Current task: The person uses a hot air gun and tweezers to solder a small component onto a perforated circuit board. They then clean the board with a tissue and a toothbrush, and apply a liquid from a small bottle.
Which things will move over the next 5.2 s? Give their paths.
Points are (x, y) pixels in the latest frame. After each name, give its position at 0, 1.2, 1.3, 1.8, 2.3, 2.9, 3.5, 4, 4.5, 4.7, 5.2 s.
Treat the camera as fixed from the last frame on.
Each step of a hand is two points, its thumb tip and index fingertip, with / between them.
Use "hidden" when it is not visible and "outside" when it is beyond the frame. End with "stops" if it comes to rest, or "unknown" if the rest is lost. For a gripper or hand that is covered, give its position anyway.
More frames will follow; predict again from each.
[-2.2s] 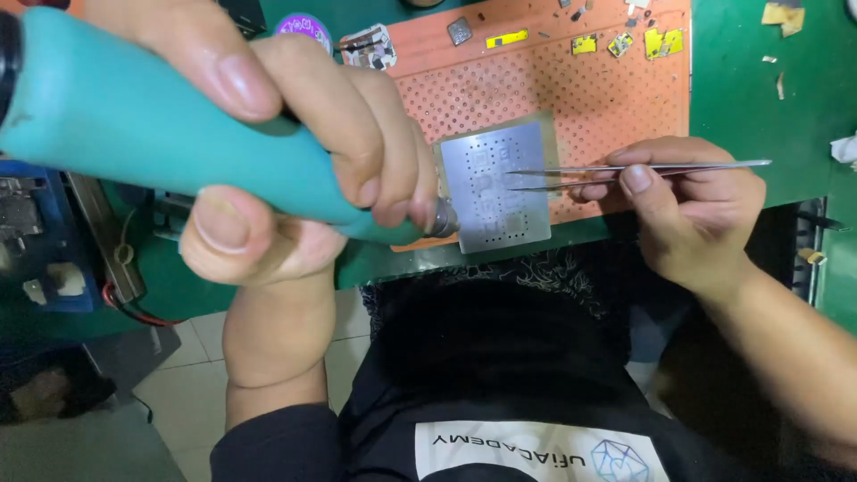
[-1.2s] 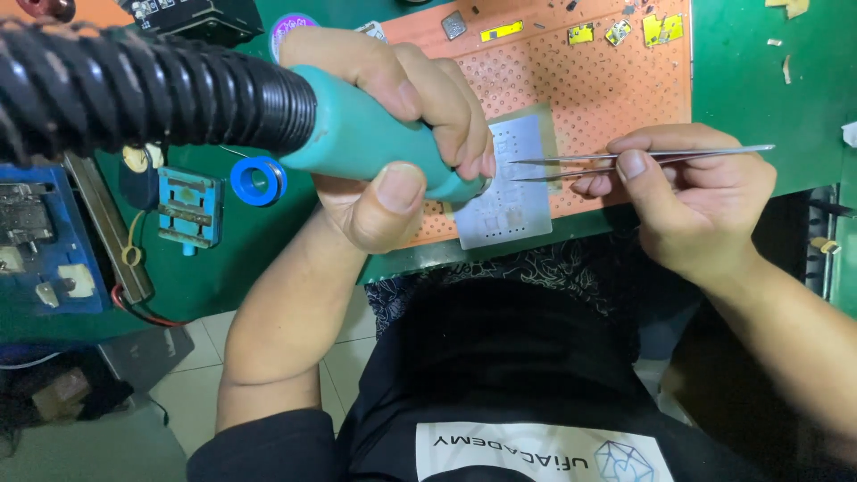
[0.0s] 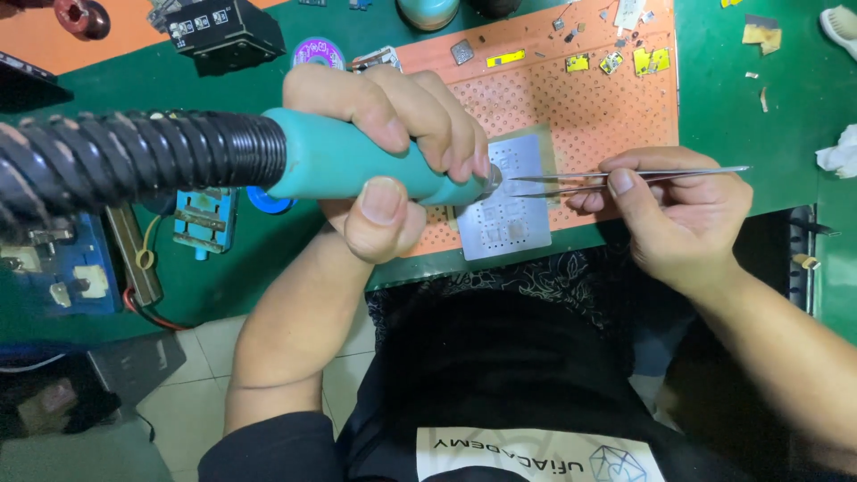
teal hot air gun: (368, 161) (377, 191) (380, 194) (385, 194) (392, 195) stops
left hand: (392, 183)/(379, 131) (385, 213)/(377, 163) (387, 214)/(379, 163) (394, 215)/(383, 170) (398, 218)/(392, 174) (400, 217)/(389, 171) (391, 214)/(382, 170) (392, 214)/(381, 170) (397, 216)/(387, 171) stops

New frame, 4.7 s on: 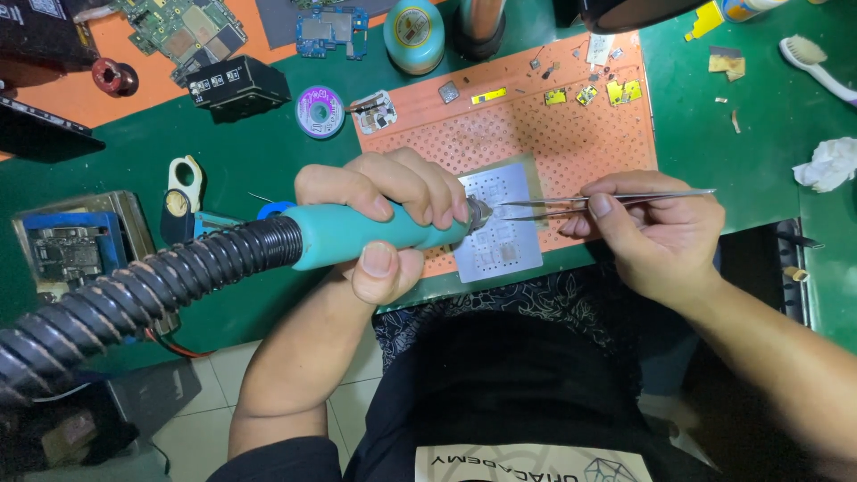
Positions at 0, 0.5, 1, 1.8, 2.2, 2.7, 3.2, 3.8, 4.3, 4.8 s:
teal hot air gun: (375, 230) (376, 232) (375, 225) (364, 192) (362, 192) (361, 184) (361, 175) (364, 174) stops
left hand: (378, 250)/(372, 210) (382, 250)/(375, 210) (375, 248)/(373, 209) (361, 216)/(369, 190) (363, 211)/(365, 186) (363, 198)/(363, 176) (373, 192)/(367, 169) (372, 189)/(370, 172) (375, 186)/(372, 174) (378, 184)/(375, 172)

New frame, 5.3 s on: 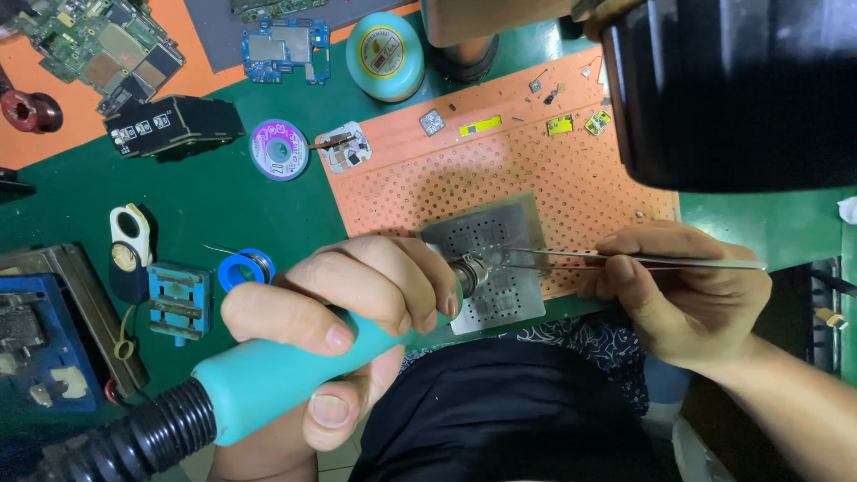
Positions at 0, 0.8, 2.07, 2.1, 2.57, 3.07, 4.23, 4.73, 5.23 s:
teal hot air gun: (316, 361) (319, 363) (345, 364) (343, 366) (362, 378) (327, 419) hidden hidden hidden
metal tweezers: (633, 261) (635, 261) (639, 259) (640, 259) (639, 260) (636, 263) (633, 250) (808, 375) outside
left hand: (327, 401)/(337, 342) (326, 400)/(325, 339) (355, 404)/(354, 346) (357, 401)/(354, 347) (373, 417)/(367, 350) (333, 459)/(325, 369) unknown
right hand: (614, 260)/(611, 246) (617, 260)/(614, 249) (621, 258)/(616, 246) (621, 257)/(616, 247) (621, 259)/(618, 248) (622, 263)/(613, 250) (633, 250)/(612, 247) (782, 377)/(783, 352) outside

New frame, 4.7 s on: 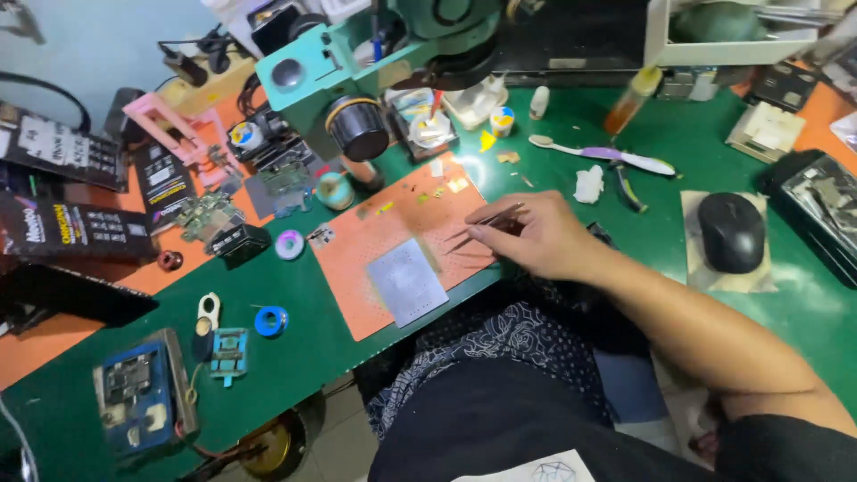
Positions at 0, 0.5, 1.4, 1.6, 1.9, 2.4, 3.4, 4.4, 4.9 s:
metal tweezers: (487, 226) (629, 157) (679, 143) (736, 125) (628, 159) (592, 170) (626, 159) (451, 288) (462, 279)
perforated metal stencil: (407, 281) (407, 281) (407, 281) (407, 281) (407, 281) (401, 279) (365, 275) (368, 281) (362, 283)
crumpled white tissue: (588, 185) (588, 185) (563, 189) (541, 192) (570, 190) stops
small piece of white tape: hidden hidden hidden hidden hidden hidden (358, 272) (376, 277) (376, 278)
right hand: (477, 229)/(473, 220) (613, 175)/(603, 163) (665, 154)/(659, 138) (717, 133)/(705, 112) (626, 195)/(600, 157) (598, 205)/(593, 186) (676, 148)/(659, 140) (442, 297)/(442, 292) (453, 287)/(455, 279)

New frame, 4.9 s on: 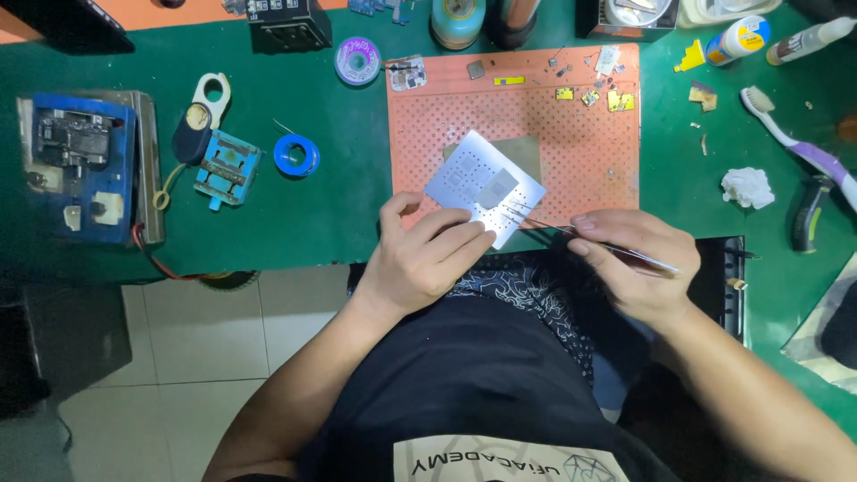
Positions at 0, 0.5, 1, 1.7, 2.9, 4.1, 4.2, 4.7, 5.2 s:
metal tweezers: (592, 240) (600, 250) (598, 246) (597, 244) (674, 292) (665, 278) (659, 278) (655, 272) (593, 277)
small piece of white tape: (497, 187) (506, 183) (512, 181) (522, 170) (576, 266) (565, 265) (571, 268) (577, 281) (549, 262)
left hand: (479, 231)/(491, 238) (496, 214)/(489, 199) (486, 191)/(489, 193) (520, 135)/(506, 149) (546, 256)/(545, 255) (558, 272)/(557, 276) (562, 274)/(561, 278) (576, 285)/(581, 280) (542, 267)/(547, 268)
right hand: (572, 242)/(584, 234) (572, 246)/(579, 245) (577, 242)/(581, 246) (575, 243)/(580, 244) (614, 298)/(629, 233) (610, 281)/(603, 259) (607, 282)/(600, 260) (595, 284)/(597, 269) (565, 257)/(566, 257)

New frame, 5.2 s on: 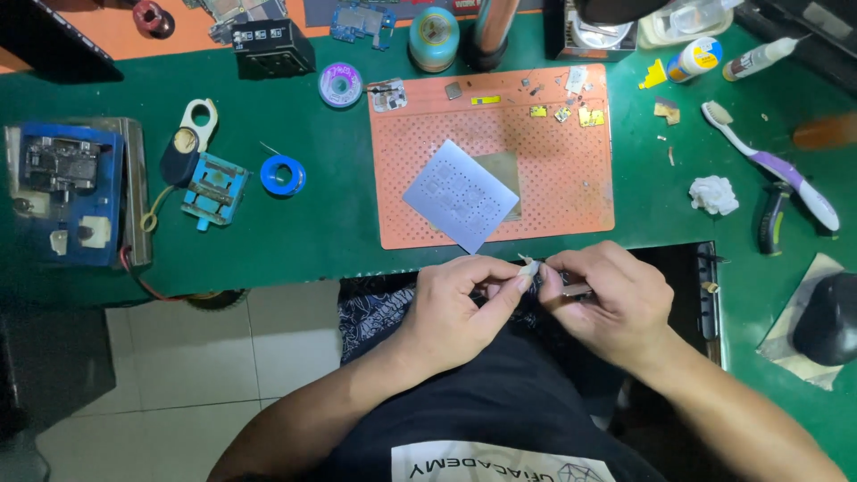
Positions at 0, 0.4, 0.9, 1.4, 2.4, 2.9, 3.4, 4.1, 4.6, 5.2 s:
metal tweezers: (569, 285) (514, 191) (541, 183) (546, 279) (556, 336) (541, 323) (606, 271) (677, 215) (748, 200) (738, 231)
perforated metal stencil: (461, 195) (461, 195) (461, 195) (461, 195) (461, 195) (461, 195) (461, 195) (470, 201) (439, 213) (456, 225)
small piece of white tape: (528, 272) (471, 255) (444, 262) (470, 278) (484, 315) (486, 314) (565, 263) (656, 205) stops
purple and white toothbrush: (770, 163) (770, 163) (770, 163) (770, 163) (770, 163) (770, 163) (770, 163) (770, 163) (770, 163) (788, 158)
left hand: (520, 277)/(525, 278) (453, 264)/(454, 270) (421, 278)/(425, 286) (449, 290)/(446, 284) (473, 321)/(491, 310) (466, 319)/(478, 306) (490, 320)/(487, 318) (473, 252)/(429, 177) (448, 248)/(412, 171) (442, 273)/(436, 197)
right hand: (543, 266)/(543, 267) (514, 173)/(517, 167) (518, 183)/(519, 185) (491, 287)/(492, 282) (506, 323)/(503, 291) (509, 322)/(495, 320) (511, 329)/(497, 326) (672, 218)/(672, 204) (765, 230)/(763, 203) (788, 168)/(821, 170)

